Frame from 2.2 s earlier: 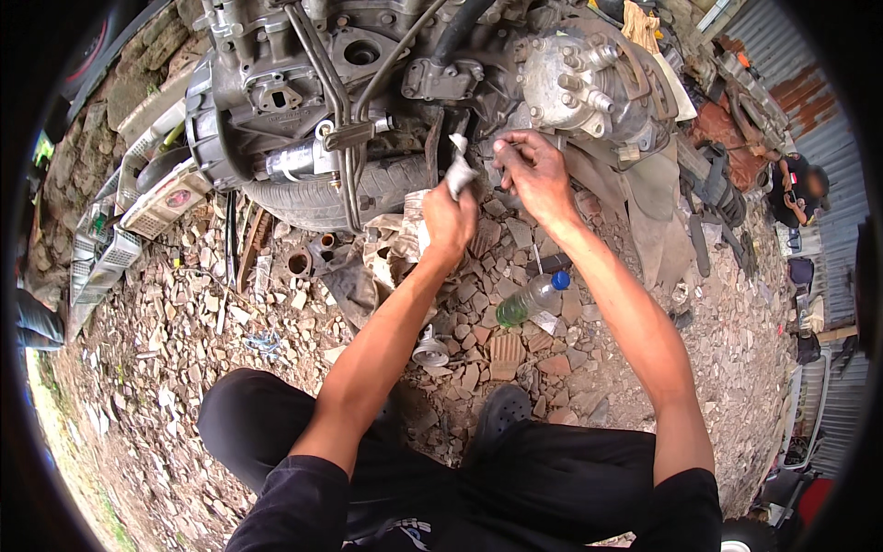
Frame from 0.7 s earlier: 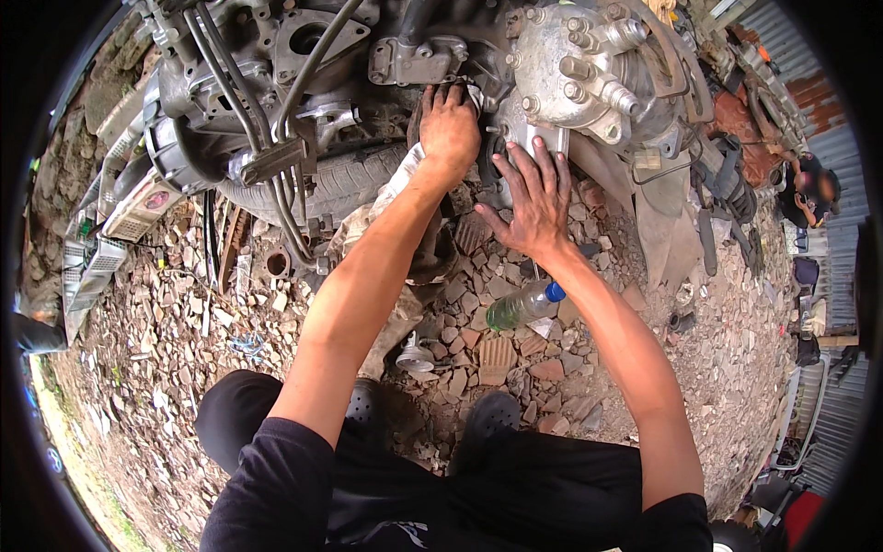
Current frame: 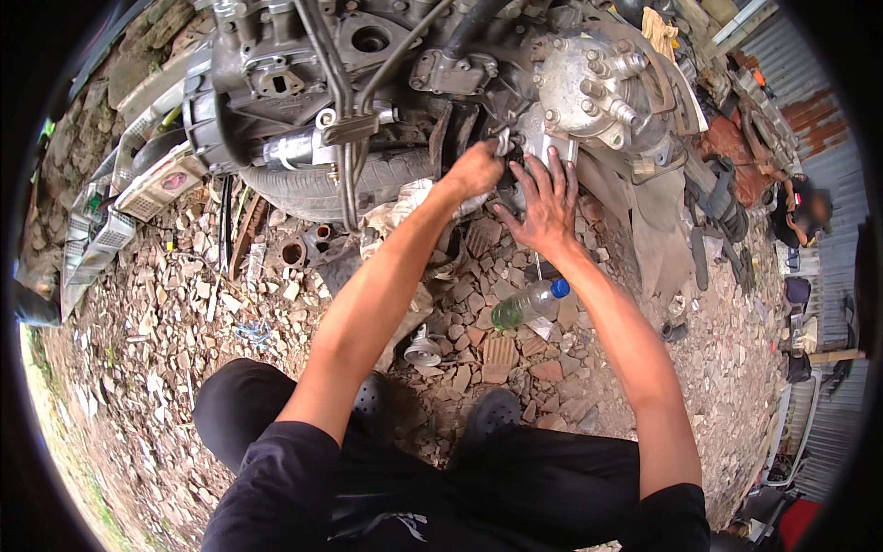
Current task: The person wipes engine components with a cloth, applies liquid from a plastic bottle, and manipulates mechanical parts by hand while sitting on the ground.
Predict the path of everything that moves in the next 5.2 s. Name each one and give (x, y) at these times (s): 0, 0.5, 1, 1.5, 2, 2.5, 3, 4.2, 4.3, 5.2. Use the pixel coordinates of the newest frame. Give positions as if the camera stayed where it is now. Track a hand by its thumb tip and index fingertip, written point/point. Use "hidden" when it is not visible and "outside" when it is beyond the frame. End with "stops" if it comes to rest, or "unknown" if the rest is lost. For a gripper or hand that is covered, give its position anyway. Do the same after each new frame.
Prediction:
dirty white cloth rag: (396, 214) (395, 224) (390, 212) (397, 204) (416, 182) (413, 174) (411, 174) (420, 174) (424, 175) (433, 173)
left hand: (500, 164)/(502, 160) (443, 119)/(455, 126) (476, 99)/(470, 100) (502, 100)/(503, 96) (524, 115)/(508, 103) (508, 118)/(482, 94) (511, 125)/(489, 109) (514, 107)/(518, 62) (510, 113)/(516, 71) (509, 86)/(504, 84)

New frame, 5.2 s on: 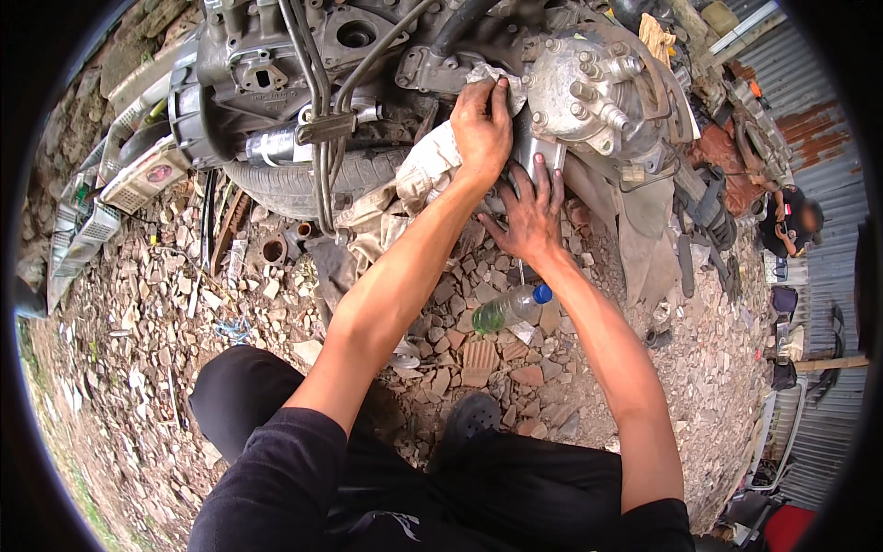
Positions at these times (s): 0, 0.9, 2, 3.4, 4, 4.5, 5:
dirty white cloth rag: (418, 172) (407, 174) (407, 173) (404, 197) (404, 182) stops
left hand: (500, 85)/(496, 83) (508, 119)/(499, 83) (482, 76)/(479, 90) (510, 144)/(512, 117) (491, 93)/(494, 97) (491, 94)/(496, 103) (503, 82)/(490, 90)

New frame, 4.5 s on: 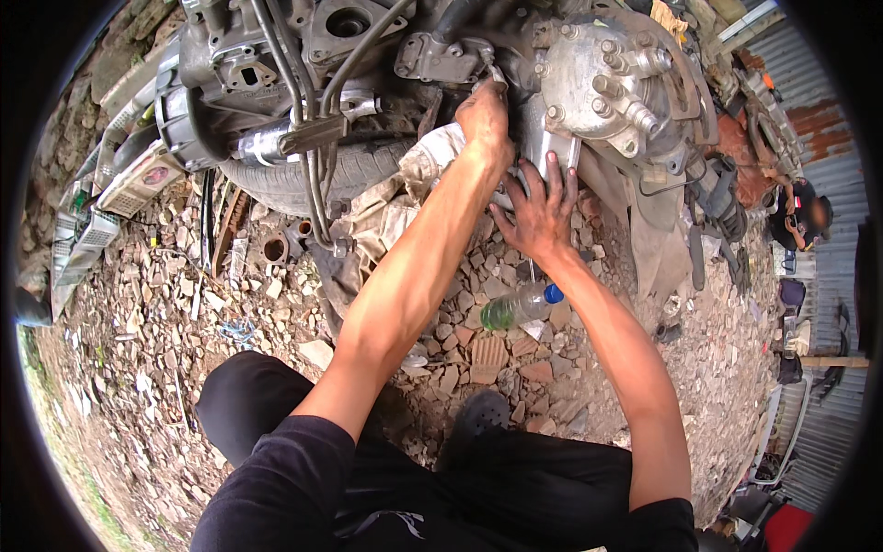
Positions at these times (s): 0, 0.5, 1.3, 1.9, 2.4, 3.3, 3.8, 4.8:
dirty white cloth rag: (410, 179) (413, 175) (381, 197) (391, 180) (393, 176) (392, 192) (408, 172) (402, 184)
left hand: (499, 83)/(506, 92) (512, 70)/(498, 78) (415, 101)/(409, 111) (467, 113)/(461, 78) (482, 119)/(484, 91) (474, 103)/(467, 91) (504, 104)/(502, 92) (520, 107)/(527, 111)

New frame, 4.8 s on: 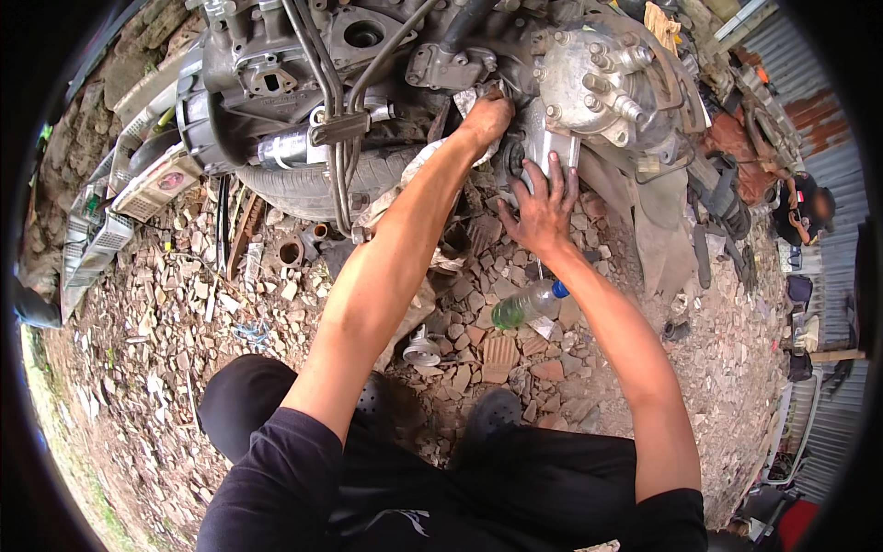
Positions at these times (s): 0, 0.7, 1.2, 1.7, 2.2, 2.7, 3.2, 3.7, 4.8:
dirty white cloth rag: (403, 186) (387, 185) (393, 182) (389, 183) (396, 185) (387, 215) (371, 249) (352, 291) (341, 324)
left hand: (511, 108)/(518, 111) (486, 120)/(477, 115) (463, 122)/(460, 93) (455, 123)/(451, 90) (484, 127)/(481, 104) (479, 145)/(473, 146) (445, 220)/(428, 225) (335, 313)/(320, 321) (550, 294)/(536, 268)
right hand: (506, 202)/(516, 184) (496, 200)/(500, 180) (497, 202)/(501, 181) (496, 201)/(502, 181) (501, 203)/(506, 181) (501, 206)/(504, 177) (465, 225)/(454, 210) (438, 245)/(440, 242) (522, 262)/(526, 253)

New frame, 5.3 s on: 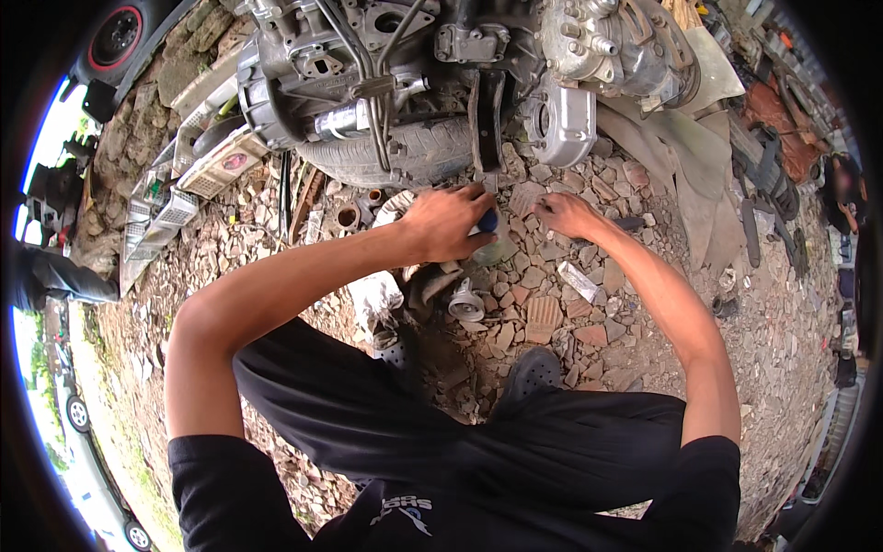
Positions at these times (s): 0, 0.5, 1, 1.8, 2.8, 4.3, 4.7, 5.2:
plastic bottle with blue cap and green liquid: (493, 241) (443, 248) (388, 216) (380, 183) (385, 194) (389, 195) (389, 198) (396, 191)
thin metal hand tool: (539, 203) (458, 152) (465, 97) (471, 98) (473, 106) (470, 105) (452, 107) (462, 121)
left hand: (492, 239)/(483, 208) (417, 250)/(413, 218) (369, 190)/(347, 180) (373, 170)/(356, 153) (377, 183)/(362, 166) (386, 188)/(373, 162) (386, 191)/(373, 167) (401, 171)/(389, 152)
right hand: (534, 209)/(542, 211) (471, 144)/(475, 143) (467, 107)/(473, 103) (461, 116)/(462, 107) (470, 123)/(474, 117) (465, 121)/(473, 113) (455, 122)/(458, 110) (461, 144)/(465, 141)

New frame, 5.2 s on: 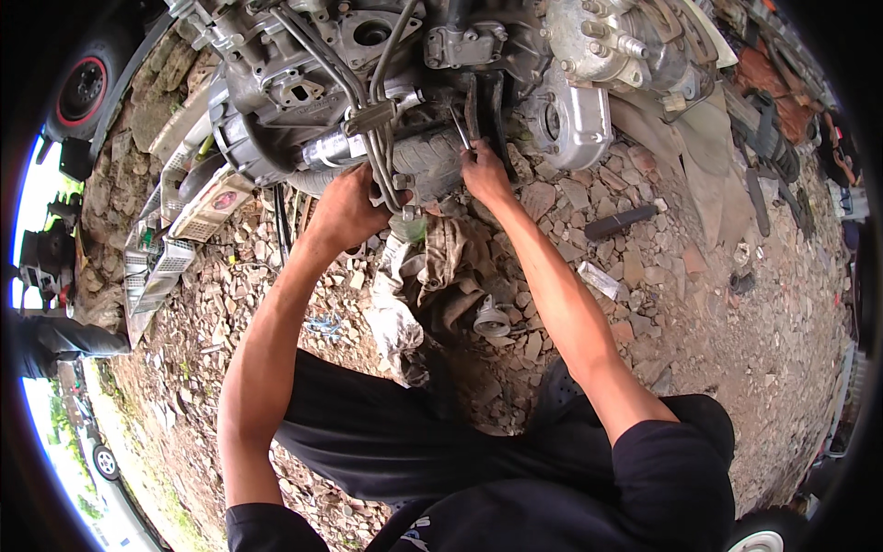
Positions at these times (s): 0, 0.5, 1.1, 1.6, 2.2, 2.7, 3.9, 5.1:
thin metal hand tool: (459, 130) (400, 158) (412, 148) (446, 122) (448, 149) (462, 124) (447, 136) hidden
left hand: (405, 198)/(387, 177) (393, 214)/(372, 191) (393, 217)/(373, 186) (390, 220)/(370, 203) (395, 221)/(373, 207) (400, 222)/(376, 199) (401, 221)/(380, 201) (402, 218)/(381, 208)
right hand: (461, 153)/(463, 149) (419, 161)/(423, 161) (423, 152)/(418, 145) (449, 139)/(447, 134) (447, 151)/(448, 146) (469, 132)/(468, 128) (455, 148)/(457, 145) (456, 141)/(453, 141)

